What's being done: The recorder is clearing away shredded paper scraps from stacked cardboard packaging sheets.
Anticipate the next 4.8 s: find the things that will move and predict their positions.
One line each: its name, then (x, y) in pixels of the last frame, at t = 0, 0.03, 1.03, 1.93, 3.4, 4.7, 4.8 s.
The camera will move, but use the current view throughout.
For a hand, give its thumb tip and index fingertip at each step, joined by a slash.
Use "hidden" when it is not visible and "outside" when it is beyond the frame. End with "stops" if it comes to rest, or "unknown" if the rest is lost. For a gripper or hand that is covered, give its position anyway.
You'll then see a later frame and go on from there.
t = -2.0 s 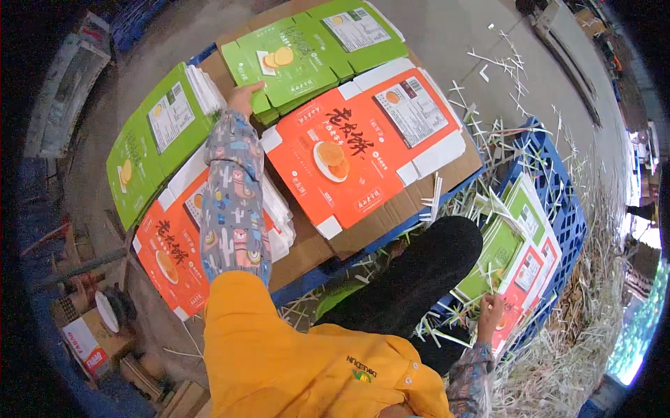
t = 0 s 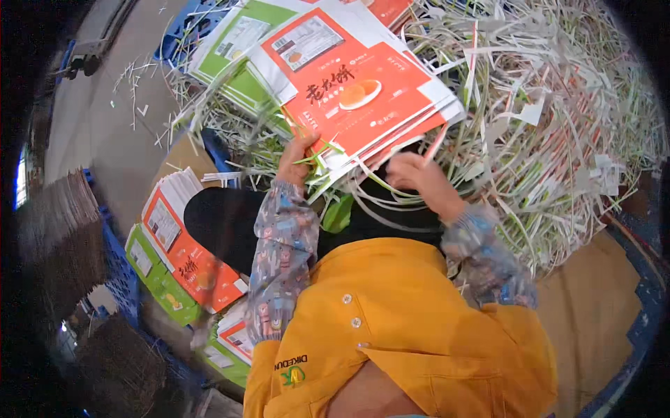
orange carton blank bundle: (345, 84) (342, 87) (346, 88) (350, 97) (309, 68) (311, 76) (316, 74)
bunch of white and orange paper strips: (403, 162) (401, 163) (422, 155) (436, 147) (457, 109) (505, 125) (505, 123)
left hand: (321, 131)/(322, 124) (318, 132)/(319, 125) (314, 134)/(317, 132) (330, 142)/(335, 133) (303, 110)/(307, 106) (310, 112)/(314, 110) (311, 113)/(314, 112)
right hand: (399, 157)/(392, 159) (406, 163)/(401, 166) (450, 103)/(456, 104) (468, 106)/(466, 99) (485, 155)/(490, 146) (481, 157)/(485, 160) (481, 160)/(488, 165)

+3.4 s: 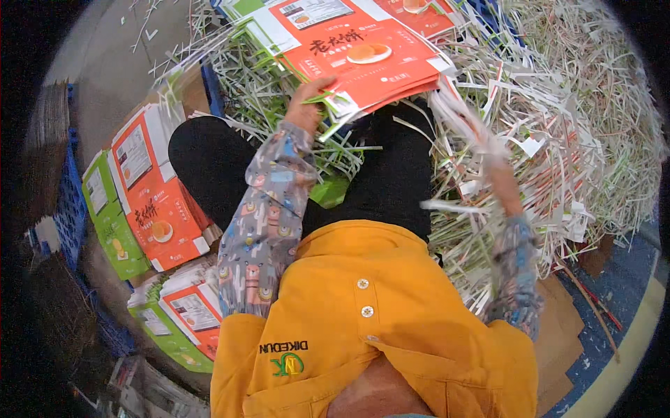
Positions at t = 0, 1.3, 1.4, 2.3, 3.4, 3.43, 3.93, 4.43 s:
orange carton blank bundle: (348, 44) (348, 52) (353, 52) (346, 55) (402, 51) (407, 50) (408, 55) (430, 66)
bunch of white and orange paper strips: (466, 125) (498, 152) (500, 151) (497, 132) hidden hidden hidden hidden
bunch of green and white paper strips: hidden hidden hidden (119, 80) (119, 80) (119, 80) (176, 91) (210, 92)
left hand: (330, 79)/(332, 78) (337, 83)/(339, 83) (336, 84)/(338, 85) (347, 123)/(349, 124) (335, 75)/(316, 63) (337, 78)/(316, 68) (326, 78)/(325, 80) (285, 91)/(284, 90)
right hand: (480, 170)/(485, 165) (469, 175)/(471, 179) (470, 177)/(474, 183) (395, 92)/(397, 85) (459, 85)/(458, 75) (461, 86)/(459, 76) (465, 91)/(458, 83) (499, 103)/(490, 92)

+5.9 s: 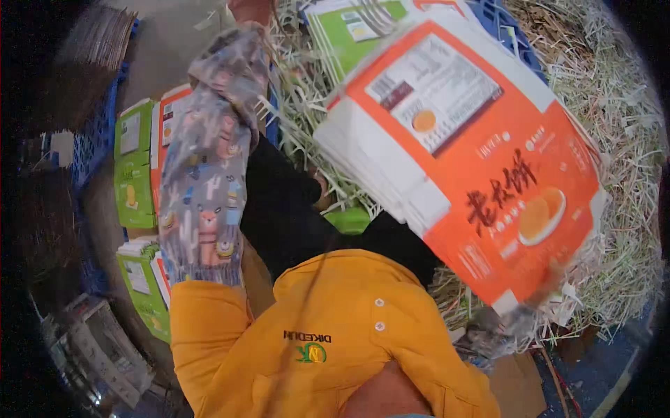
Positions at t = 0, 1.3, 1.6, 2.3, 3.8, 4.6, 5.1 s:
orange carton blank bundle: (471, 162) (384, 134) (383, 135) (383, 140) (361, 155) (352, 142) (297, 148)
bunch of green and white paper strips: (293, 31) (293, 49) stops
left hand: (259, 1)/outside (348, 161)/(352, 153) (352, 160)/(354, 153) (334, 143)/(338, 129) (307, 146)/(311, 132) (296, 135)/(294, 109) (229, 162)/(226, 135)
right hand: (542, 259)/(552, 242) (438, 159)/(446, 158) (444, 160)/(449, 164) (452, 179)/(453, 158) (477, 160)/(481, 154) (400, 124)/(410, 114) (374, 151)/(357, 147)

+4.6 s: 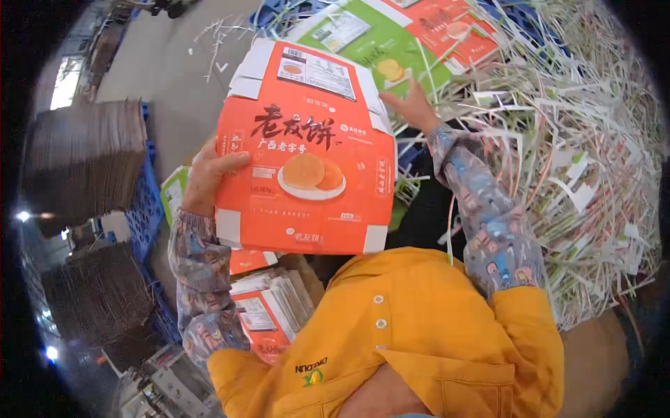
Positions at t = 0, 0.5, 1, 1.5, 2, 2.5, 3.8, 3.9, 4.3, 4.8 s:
orange carton blank bundle: (306, 144) (278, 171) (281, 187) (284, 192) (286, 197) (295, 186) (271, 77) (308, 40) (394, 47) (386, 54)
left hand: (242, 163)/(243, 141) (217, 198)/(217, 177) (221, 211)/(223, 197) (223, 216)/(226, 203) (225, 223)/(226, 209) (226, 225)/(229, 210) (207, 98)/(221, 57) (255, 57)/(264, 27) (348, 58)/(345, 48) (327, 77)/(306, 69)
right hand: (377, 100)/(388, 86) (358, 139)/(345, 141) (414, 97)/(410, 89) (350, 192)/(360, 188) (333, 192)/(332, 192) (425, 43)/(425, 37) outside outside (394, 28)/(387, 15) (396, 34)/(384, 18)

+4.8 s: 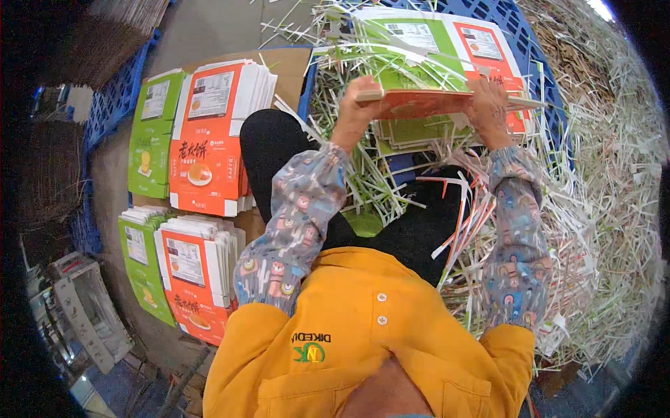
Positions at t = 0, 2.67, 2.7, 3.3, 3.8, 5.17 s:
orange carton blank bundle: (434, 102) (212, 130) stops
bunch of green and white paper strips: (393, 61) (391, 56) (390, 56) (427, 138) hidden hidden
left hand: (383, 102)/(364, 78) (268, 140)/(263, 126) (268, 140)/(262, 126) (263, 142)/(256, 129) (360, 122)/(359, 110) (399, 166)/(395, 165)
right hand: (466, 102)/(468, 83) (412, 76)/(426, 52) (408, 77)/(422, 57) (447, 164)/(442, 159) (586, 291)/(596, 284) (482, 243)/(484, 237)

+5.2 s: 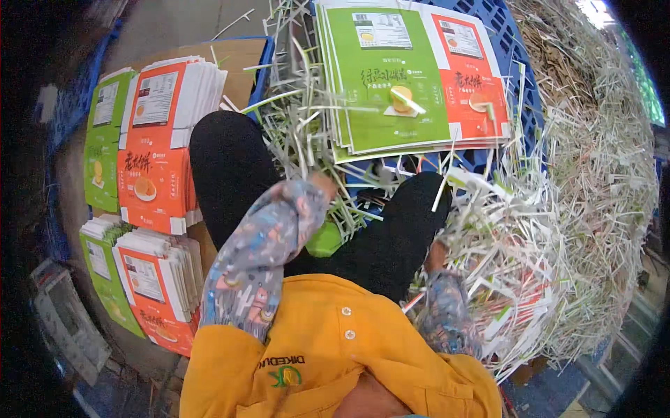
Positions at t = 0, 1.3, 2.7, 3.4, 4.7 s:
green and orange printed sheets: (414, 78) (413, 86) (424, 86) (429, 77) (424, 83)
left hand: (356, 175)/(352, 175) (342, 144)/(344, 140) (347, 151)/(350, 143) (340, 149)/(341, 144) (358, 153)/(358, 145)
right hand: (443, 248)/(446, 243) (377, 146)/(376, 148) (397, 135)/(396, 132) (407, 117)/(402, 114) (403, 135)/(403, 132)

